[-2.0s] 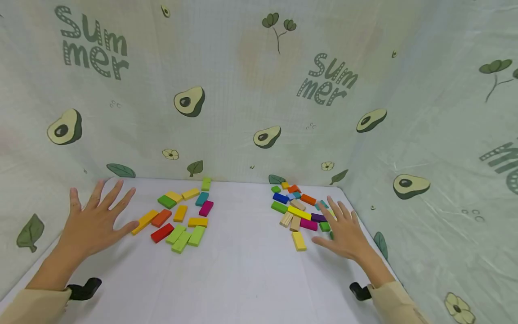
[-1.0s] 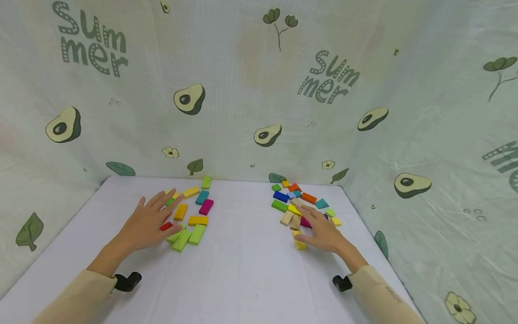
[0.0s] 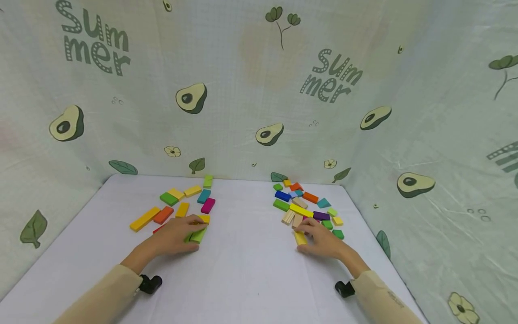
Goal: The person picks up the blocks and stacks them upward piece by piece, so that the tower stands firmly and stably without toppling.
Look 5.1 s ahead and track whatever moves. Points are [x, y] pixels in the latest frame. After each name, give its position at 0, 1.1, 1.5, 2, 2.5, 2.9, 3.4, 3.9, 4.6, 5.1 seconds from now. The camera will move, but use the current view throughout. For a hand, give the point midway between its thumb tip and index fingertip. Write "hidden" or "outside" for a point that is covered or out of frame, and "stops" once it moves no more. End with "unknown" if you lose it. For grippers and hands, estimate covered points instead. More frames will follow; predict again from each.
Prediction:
light green block: [198, 235] [208, 237] [212, 237] [218, 236] [224, 235] stops
yellow block: [300, 238] [287, 240] [267, 239] [245, 238] [236, 236] stops
left hand: [202, 239] [210, 241] [216, 242] [222, 241] [228, 239] stops
right hand: [297, 242] [286, 244] [265, 243] [244, 242] [236, 239] [233, 238] [247, 236] [295, 222] [297, 225] [291, 231]

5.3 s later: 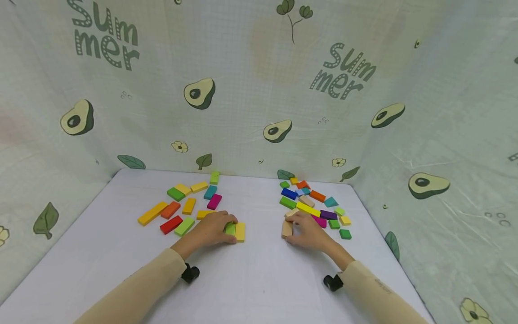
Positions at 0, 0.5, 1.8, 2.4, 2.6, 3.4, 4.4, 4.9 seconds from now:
plain wooden block: [287, 229] [260, 232] [249, 232] stops
striped wooden block: [291, 213] [291, 213] [291, 213] [291, 213] [291, 213] [292, 214] [278, 227] [264, 231]
right hand: [287, 232] [258, 236] [244, 236] [270, 224] [286, 218] [294, 216] [275, 229] [261, 236]

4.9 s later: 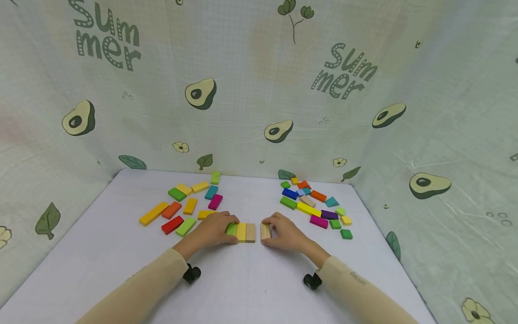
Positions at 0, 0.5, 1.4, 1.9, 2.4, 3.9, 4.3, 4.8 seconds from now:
magenta block: [319, 221] [319, 221] [319, 221] [319, 221] [320, 221] [260, 214] [250, 216] [243, 216]
right hand: [262, 236] [255, 236] [256, 232] [303, 221] [323, 225] [262, 216] [253, 218] [244, 220]

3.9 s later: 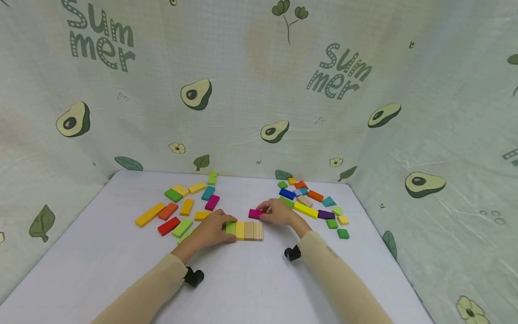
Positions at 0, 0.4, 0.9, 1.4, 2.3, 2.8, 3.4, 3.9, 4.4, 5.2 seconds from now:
magenta block: [256, 214] [246, 217] [239, 217] stops
green block: [287, 202] [287, 202] [287, 202] [287, 202] [287, 202] [284, 202] [282, 205] [272, 212] [260, 218] [253, 218]
right hand: [259, 216] [249, 218] [241, 220] [237, 220] [240, 219] [282, 204] [286, 207] [275, 214] [262, 220] [251, 223]

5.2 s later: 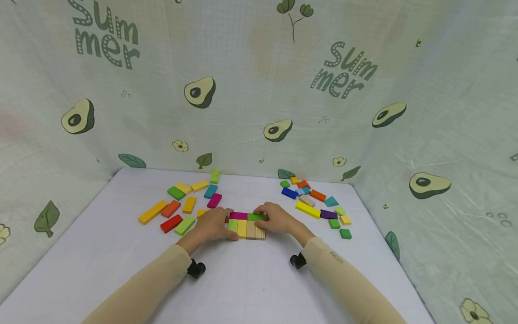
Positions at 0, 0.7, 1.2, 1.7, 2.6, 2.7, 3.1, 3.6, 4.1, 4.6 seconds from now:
light green block: hidden hidden hidden hidden [197, 231] [194, 232] [193, 239] [217, 249] [240, 247] [251, 243]
left hand: [235, 228] [235, 228] [235, 227] [235, 228] [205, 232] [199, 236] [192, 246] [214, 254] [237, 253] [249, 249]
right hand: [254, 221] [255, 223] [262, 230] stops

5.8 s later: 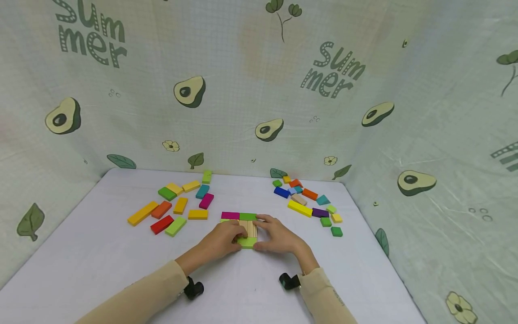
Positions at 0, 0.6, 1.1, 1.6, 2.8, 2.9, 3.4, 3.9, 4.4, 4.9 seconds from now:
golden yellow block: [198, 214] [198, 214] [198, 214] [198, 219] [219, 244] [220, 244] [227, 242] stops
left hand: [245, 247] [239, 242] [201, 219] [197, 222] [216, 248] [217, 248] [224, 244] [225, 243] [226, 244] [227, 229]

